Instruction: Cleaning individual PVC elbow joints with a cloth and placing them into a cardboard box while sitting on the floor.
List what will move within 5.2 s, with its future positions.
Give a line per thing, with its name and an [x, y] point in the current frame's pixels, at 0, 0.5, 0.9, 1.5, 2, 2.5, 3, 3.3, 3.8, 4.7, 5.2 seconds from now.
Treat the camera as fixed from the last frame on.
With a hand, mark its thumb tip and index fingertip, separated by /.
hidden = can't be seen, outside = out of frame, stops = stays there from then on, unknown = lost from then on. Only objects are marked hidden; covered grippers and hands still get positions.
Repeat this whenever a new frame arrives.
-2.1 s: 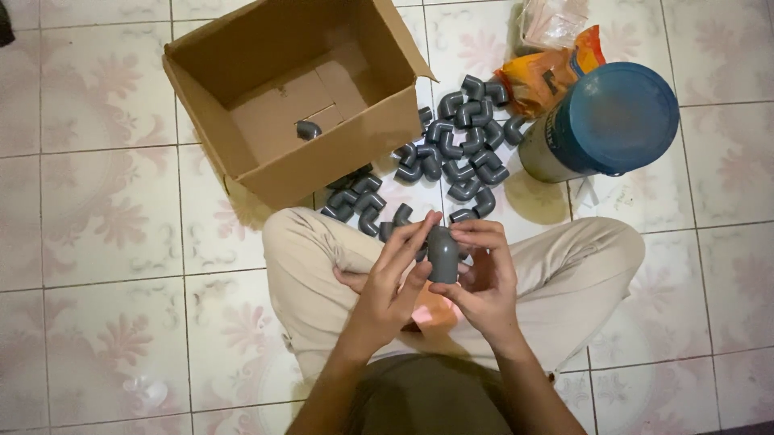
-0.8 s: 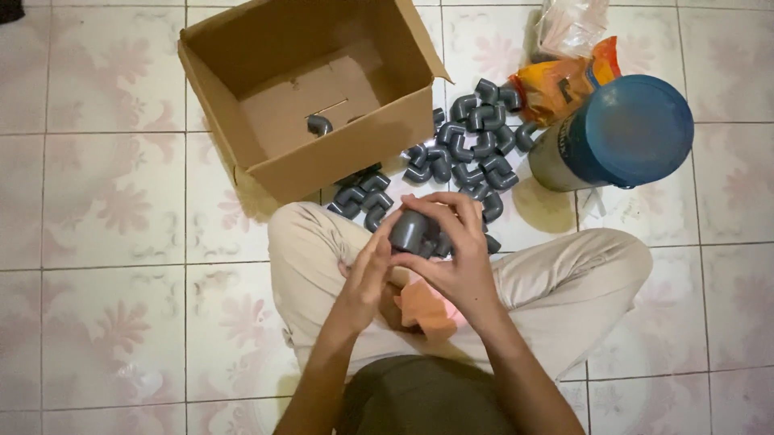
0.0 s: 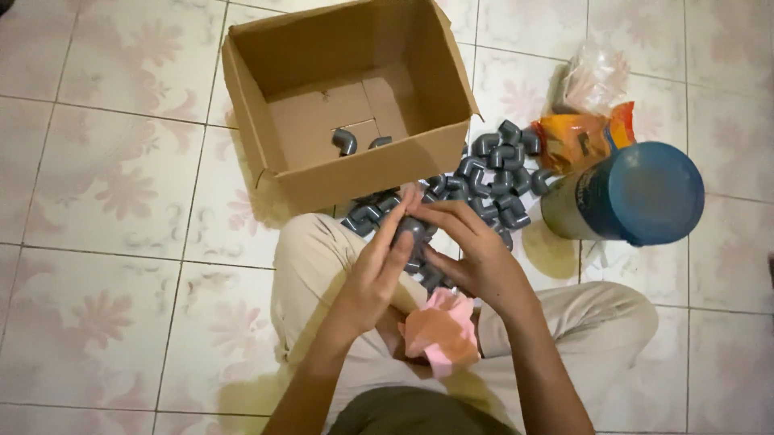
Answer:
gray PVC elbow joint: [411, 234] [376, 117] [369, 131] [335, 139] [345, 150] [345, 150] hidden hidden hidden hidden hidden
gray PVC elbow joint: hidden hidden hidden hidden hidden hidden [421, 255] [429, 262] [436, 257] [433, 251] [433, 246]
open cardboard box: [348, 100] [337, 91] [328, 75] [329, 85] [330, 87] [316, 85] [388, 133] stops
left hand: [409, 238]/[413, 194] [346, 152]/[347, 145] [331, 142]/[329, 139] [323, 158]/[318, 152] [317, 148]/[316, 152] [329, 130]/[317, 156] [423, 259]/[426, 244] [431, 264]/[434, 251] [433, 272]/[436, 255] [439, 264]/[424, 253] [437, 256]/[431, 236]
right hand: [423, 249]/[413, 212] [380, 132]/[374, 95] [378, 138]/[382, 104] [340, 143]/[338, 121] [350, 128]/[340, 112] [445, 248]/[441, 237] [432, 271]/[432, 252] [434, 284]/[437, 254] [435, 275]/[444, 241] [427, 275]/[435, 233] [439, 259]/[445, 236]

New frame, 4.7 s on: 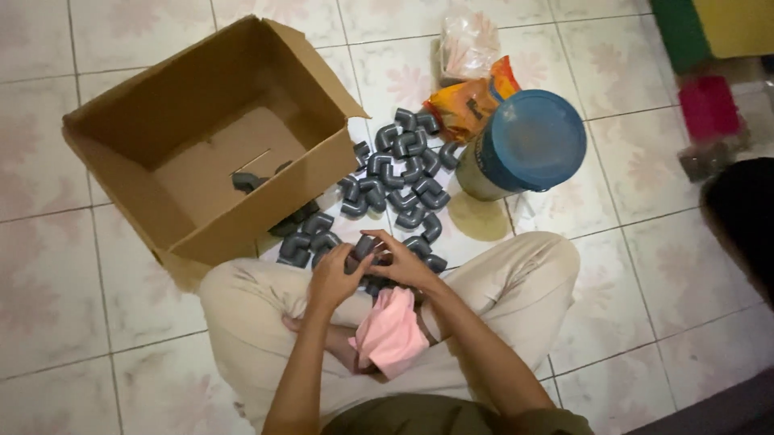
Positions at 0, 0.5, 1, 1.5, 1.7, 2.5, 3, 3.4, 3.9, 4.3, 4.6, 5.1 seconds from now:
gray PVC elbow joint: [364, 249] [364, 244] [374, 240] [369, 245] [360, 247] [352, 275] [370, 287] [377, 284] [396, 303] [407, 300] [409, 300] [396, 289]
pink cloth: [389, 331] [389, 331] [389, 331] [389, 331] [389, 331] [394, 338] [414, 312] [421, 293] [413, 299] [422, 304] [424, 303] [421, 328]
left hand: [372, 261]/[357, 254] [366, 253]/[357, 235] [371, 249]/[370, 239] [378, 255]/[369, 239] [369, 256]/[366, 235] [356, 280]/[357, 262] [363, 290]/[375, 263] [377, 292]/[381, 265] [398, 311]/[401, 293] [407, 311]/[408, 297] [416, 313]/[408, 286] [391, 294]/[398, 271]
right hand: [365, 273]/[362, 231] [375, 255]/[374, 231] [380, 247]/[381, 230] [377, 255]/[374, 233] [377, 256]/[371, 237] [394, 344]/[387, 316] [434, 310]/[435, 310] [456, 287]/[453, 296] [404, 318]/[416, 275] [439, 282]/[416, 281] [406, 307]/[414, 280] [434, 295]/[422, 303]

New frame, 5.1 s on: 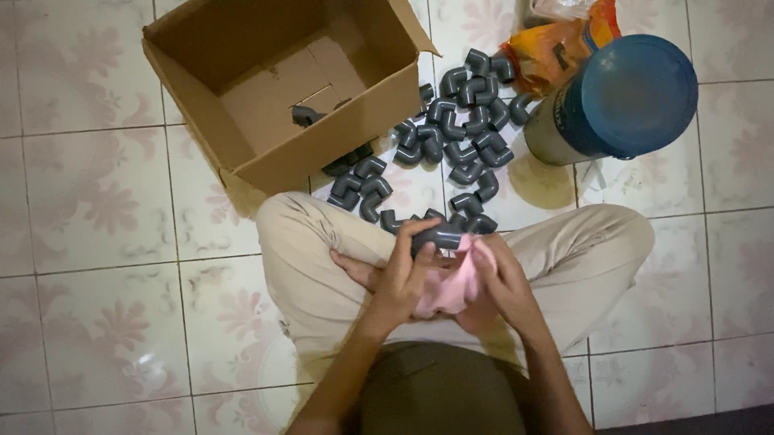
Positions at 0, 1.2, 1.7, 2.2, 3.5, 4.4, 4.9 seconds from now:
gray PVC elbow joint: [437, 238] [449, 250] [455, 230] [435, 238] [418, 223] [435, 225] [468, 247]
pink cloth: [456, 283] [460, 298] [460, 298] [460, 298] [460, 298] [500, 271] [472, 249]
left hand: [430, 243]/[441, 220] [467, 282]/[448, 226] [428, 244]/[434, 216] [457, 271]/[432, 204] [426, 226]/[416, 196] [417, 229]/[425, 205] [449, 247]/[452, 252]
right hand: [475, 252]/[461, 258] [438, 247]/[441, 216] [451, 248]/[482, 229] [432, 257]/[450, 234] [437, 246]/[451, 231] [531, 252]/[537, 272] [451, 275]/[445, 235]

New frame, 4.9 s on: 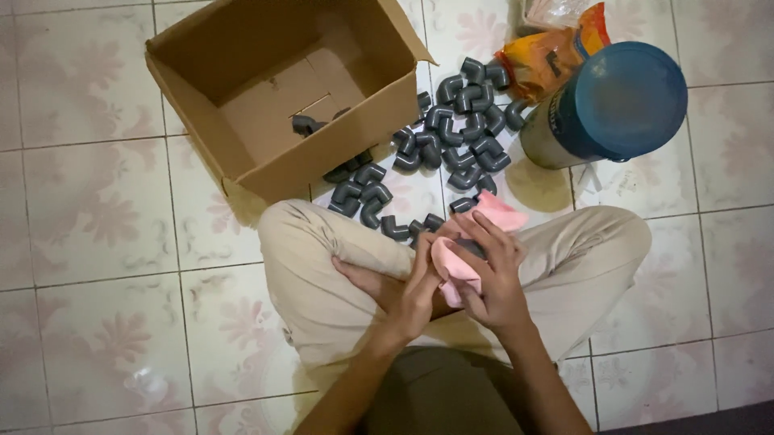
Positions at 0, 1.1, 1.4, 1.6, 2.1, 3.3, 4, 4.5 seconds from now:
gray PVC elbow joint: [464, 249] [448, 258] [443, 257] [434, 258] [441, 247] [451, 262] [440, 255] [444, 279]
pink cloth: [468, 250] [464, 287] [460, 300] [456, 298] [479, 264] [466, 215] [420, 227] [446, 245]
left hand: [446, 250]/[449, 255] [443, 259]/[454, 257] [432, 254]/[448, 245] [435, 257]/[448, 248] [420, 250]/[433, 235] [433, 260]/[448, 251] [438, 264]/[446, 248] [445, 282]/[457, 250]
right hand: [450, 277]/[442, 238] [476, 253]/[456, 254] [477, 254]/[458, 243] [442, 275]/[455, 236] [481, 229]/[509, 213] [497, 227]/[507, 229] [458, 262]/[458, 234] [467, 270]/[486, 244]

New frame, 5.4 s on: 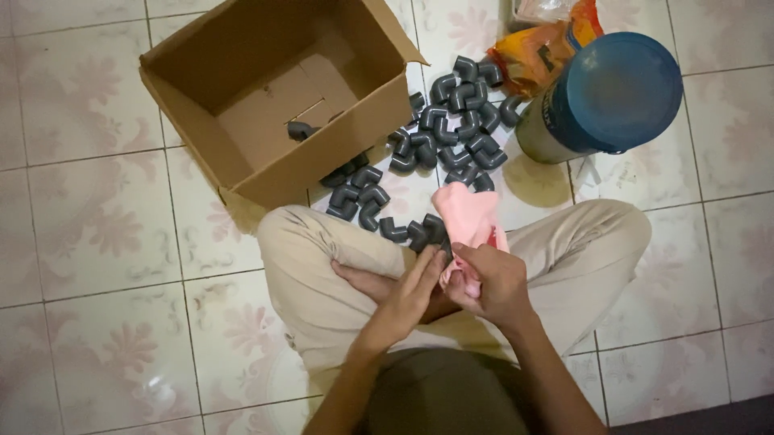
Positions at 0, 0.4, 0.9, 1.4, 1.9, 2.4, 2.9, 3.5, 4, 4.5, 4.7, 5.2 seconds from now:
gray PVC elbow joint: [443, 256] [452, 263] [431, 250] [446, 262] [447, 269] [456, 285] [438, 272] [436, 271] [439, 270] [438, 266] [435, 273] [433, 261]
pink cloth: [469, 231] [440, 297] [450, 247] [439, 244] [446, 281] [461, 320] [467, 227] [447, 303] [458, 299] [461, 230] [433, 240] [467, 268]
left hand: [437, 262]/[444, 248] [435, 267]/[457, 251] [415, 242]/[430, 227] [441, 253]/[443, 233] [445, 277]/[452, 251] [448, 295]/[471, 278] [428, 253]/[412, 293] [437, 276]/[427, 259] [436, 281]/[440, 240] [434, 260]/[435, 249] [426, 266]/[441, 254] [427, 257]/[435, 251]
right hand: [451, 274]/[453, 246] [475, 248]/[462, 222] [486, 247]/[476, 233] [454, 282]/[457, 256] [436, 276]/[450, 254] [441, 295]/[441, 273] [462, 275]/[455, 266] [450, 281]/[451, 263] [449, 275]/[455, 259] [461, 281]/[455, 265] [451, 277]/[458, 258] [447, 281]/[452, 263]

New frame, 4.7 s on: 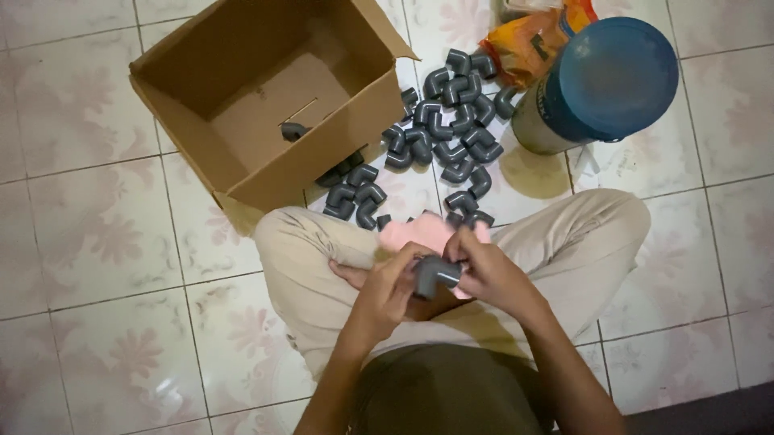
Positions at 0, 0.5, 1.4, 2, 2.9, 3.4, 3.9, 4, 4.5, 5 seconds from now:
gray PVC elbow joint: [433, 273] [431, 261] [415, 254] [443, 279] [444, 272] [423, 263] [426, 261] [426, 265] [442, 280] [412, 251]
pink cloth: [431, 239] [466, 266] [449, 252] [420, 263] [458, 290] [456, 242] [444, 289] [482, 245] [464, 296] [452, 261]
left hand: [421, 267]/[437, 253] [423, 258]/[432, 251] [415, 254]/[429, 227] [447, 285]/[453, 267] [428, 283]/[434, 254] [403, 234]/[409, 281] [438, 270]/[417, 258] [431, 258]/[414, 284] [432, 282]/[449, 260] [422, 257]/[413, 246]
right hand: [450, 276]/[456, 257] [446, 279]/[450, 262] [457, 260]/[469, 240] [432, 275]/[437, 244] [442, 269]/[444, 260] [444, 272]/[433, 259] [451, 263]/[435, 246] [452, 260]/[438, 246] [447, 277]/[435, 267] [450, 262]/[448, 245]

